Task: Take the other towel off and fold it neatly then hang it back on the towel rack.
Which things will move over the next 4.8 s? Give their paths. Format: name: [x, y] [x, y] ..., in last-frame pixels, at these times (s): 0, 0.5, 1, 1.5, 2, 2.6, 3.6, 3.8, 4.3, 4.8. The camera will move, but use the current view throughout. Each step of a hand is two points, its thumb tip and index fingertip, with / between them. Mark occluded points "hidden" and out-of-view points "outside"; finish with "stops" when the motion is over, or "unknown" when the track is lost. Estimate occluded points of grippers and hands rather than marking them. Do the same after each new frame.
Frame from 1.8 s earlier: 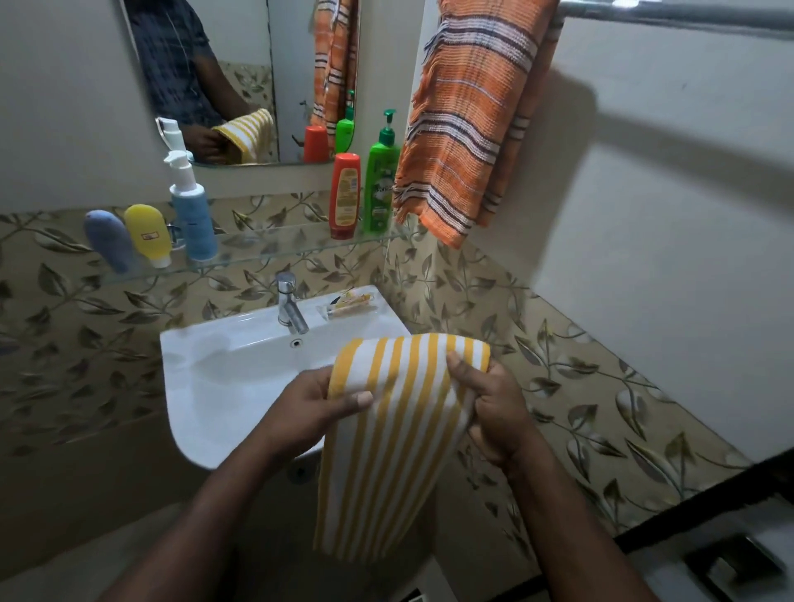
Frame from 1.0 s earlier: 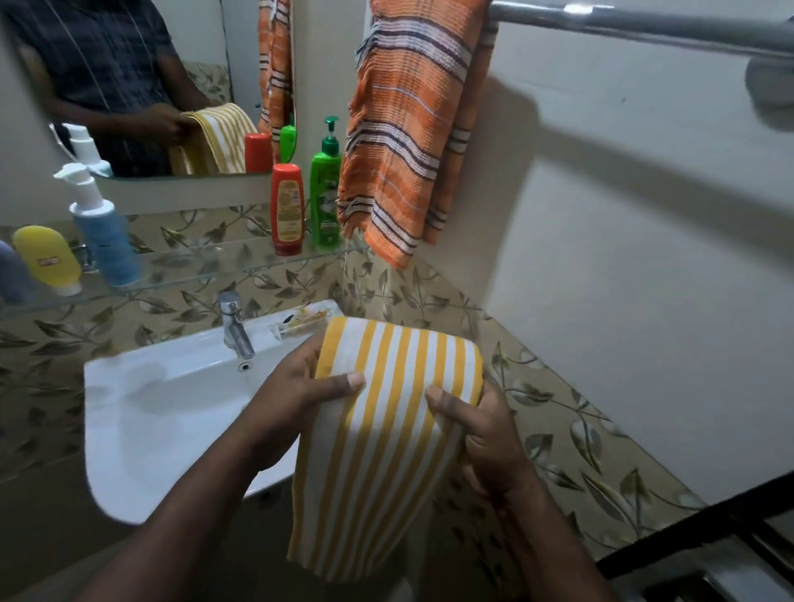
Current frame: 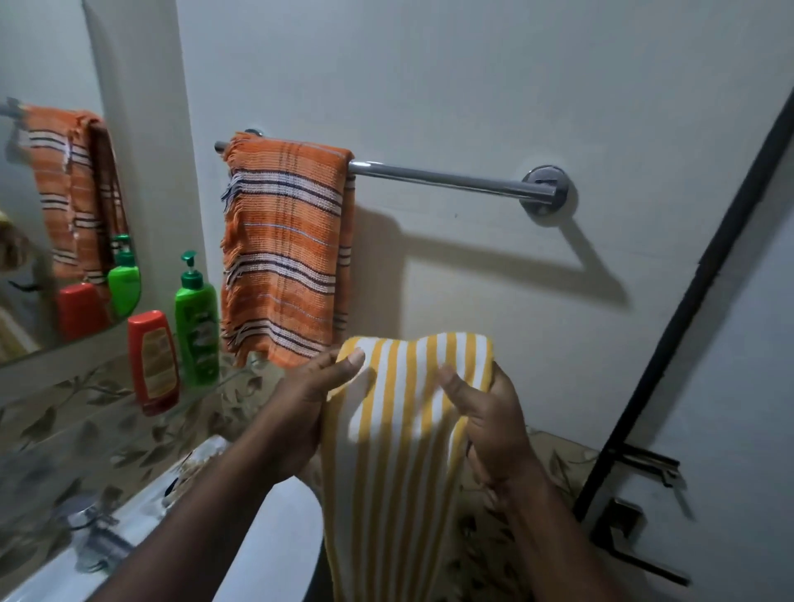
yellow and white striped towel: [397, 472] [413, 509] [420, 511] [432, 402] [418, 317] [436, 307] [440, 296] [428, 292] [422, 289] [428, 298]
left hand: [365, 361]/[375, 351] [393, 406]/[403, 387] [390, 409]/[409, 427] [414, 285]/[412, 225] [419, 168]/[416, 173] [400, 243]/[396, 236] [397, 241]/[397, 242] [398, 225]/[406, 221] [383, 160]/[379, 146] [386, 223]/[380, 211]
right hand: [440, 365]/[437, 355] [486, 351]/[473, 351] [497, 379]/[489, 372] [531, 254]/[518, 234] [492, 135]/[527, 152] [486, 151]/[504, 184] [497, 154]/[532, 163] [498, 201]/[542, 214] [512, 162]/[544, 166] [485, 188]/[519, 195]

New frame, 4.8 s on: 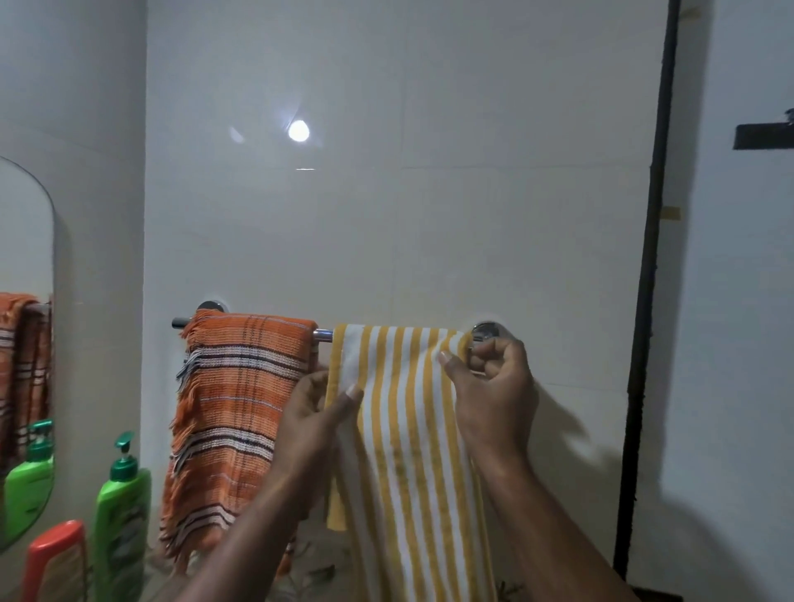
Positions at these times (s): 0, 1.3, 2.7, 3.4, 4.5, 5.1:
yellow and white striped towel: [407, 462] [401, 467] [398, 442] [398, 432] [406, 429] [405, 419]
left hand: [355, 387]/[347, 374] [367, 368]/[324, 342] [359, 521]/[360, 515] [355, 543]/[352, 543] [364, 559]/[358, 557] [350, 559]/[342, 556]
right hand: [444, 350]/[474, 355] [450, 369]/[476, 370] [419, 544]/[446, 546] [434, 552]/[472, 527] [443, 564]/[461, 551] [430, 559]/[463, 544]

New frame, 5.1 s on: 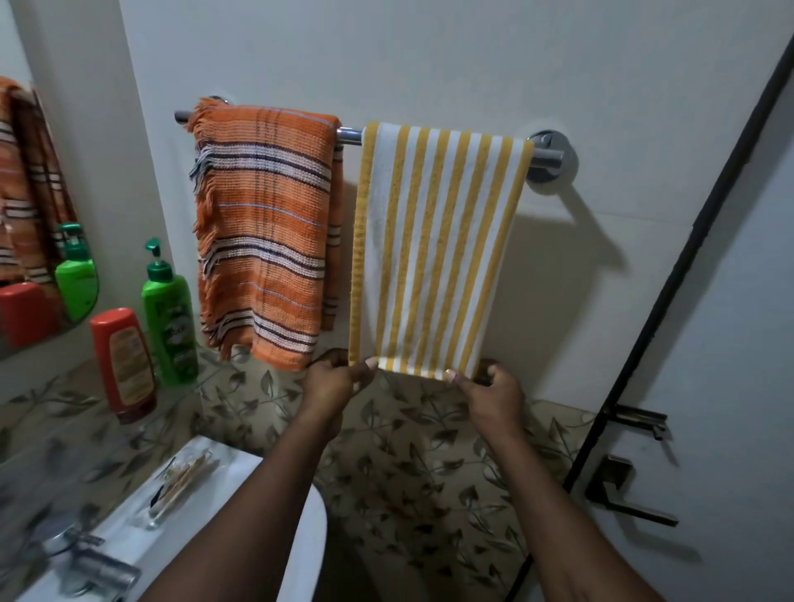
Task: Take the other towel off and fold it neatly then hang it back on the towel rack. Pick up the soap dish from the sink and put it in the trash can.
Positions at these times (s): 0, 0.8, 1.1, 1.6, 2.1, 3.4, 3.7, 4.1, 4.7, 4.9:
yellow and white striped towel: [432, 252] [362, 368] [362, 368] [362, 368] [362, 368] [362, 368] [362, 368] hidden hidden hidden
clear soap dish with scraps: [177, 484] [177, 484] [177, 484] [177, 484] [177, 475] [205, 508] [198, 586] outside outside outside
left hand: [374, 362]/[366, 360] [291, 503]/[291, 508] [221, 553]/[220, 559] [193, 560]/[192, 564] [181, 518]/[152, 494] [206, 536]/[167, 507] outside/[146, 597] outside outside outside
right hand: [445, 368]/[475, 362] [323, 500]/[330, 503] [243, 543]/[250, 542] [221, 531]/[233, 527] [204, 489]/[205, 460] [232, 503]/[218, 476] [231, 574]/[203, 537] outside outside outside

